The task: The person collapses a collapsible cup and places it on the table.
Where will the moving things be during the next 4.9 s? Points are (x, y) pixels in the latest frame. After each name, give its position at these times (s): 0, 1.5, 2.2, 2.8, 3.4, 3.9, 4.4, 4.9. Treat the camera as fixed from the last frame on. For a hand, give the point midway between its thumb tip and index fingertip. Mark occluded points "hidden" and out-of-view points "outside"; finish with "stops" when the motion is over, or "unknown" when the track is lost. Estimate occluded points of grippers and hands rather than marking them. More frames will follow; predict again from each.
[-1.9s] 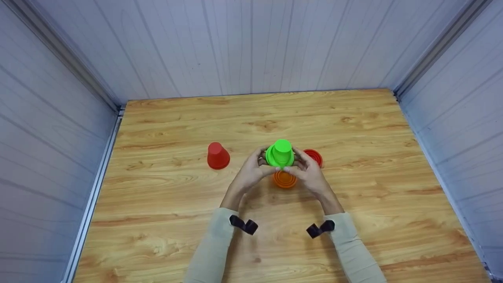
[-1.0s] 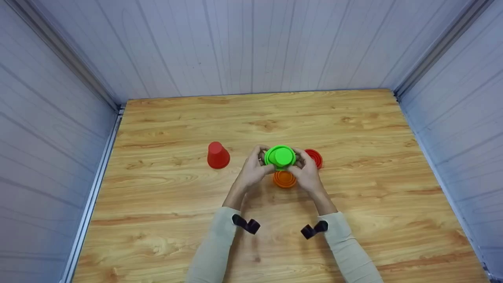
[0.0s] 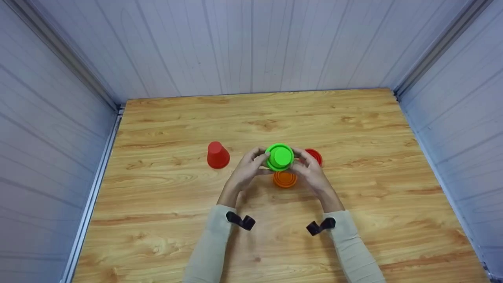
green collapsible cup: (280, 157) (281, 168) stops
left hand: (269, 153) (273, 164) (270, 164) (270, 163) (270, 162) (269, 164) (270, 157) (270, 155)

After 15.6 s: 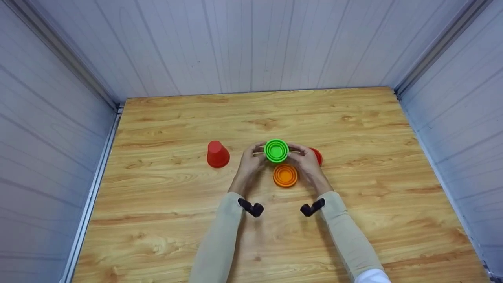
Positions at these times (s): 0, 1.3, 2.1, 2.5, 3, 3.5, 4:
left hand: (264, 147) (263, 152) (261, 156) (261, 154) (251, 150) (236, 142) (213, 141)

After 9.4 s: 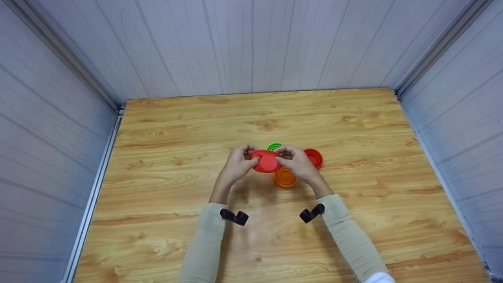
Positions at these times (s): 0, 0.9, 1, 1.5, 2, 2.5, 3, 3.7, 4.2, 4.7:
red collapsible cup: (266, 161) (268, 156) (267, 155) (266, 153) (266, 152) (268, 152) (268, 150) (269, 153) (270, 156) (271, 161)
right hand: (271, 155) (275, 148) (274, 149) (273, 151) (272, 151) (275, 147) (276, 147) (278, 147) (277, 150) (275, 154)

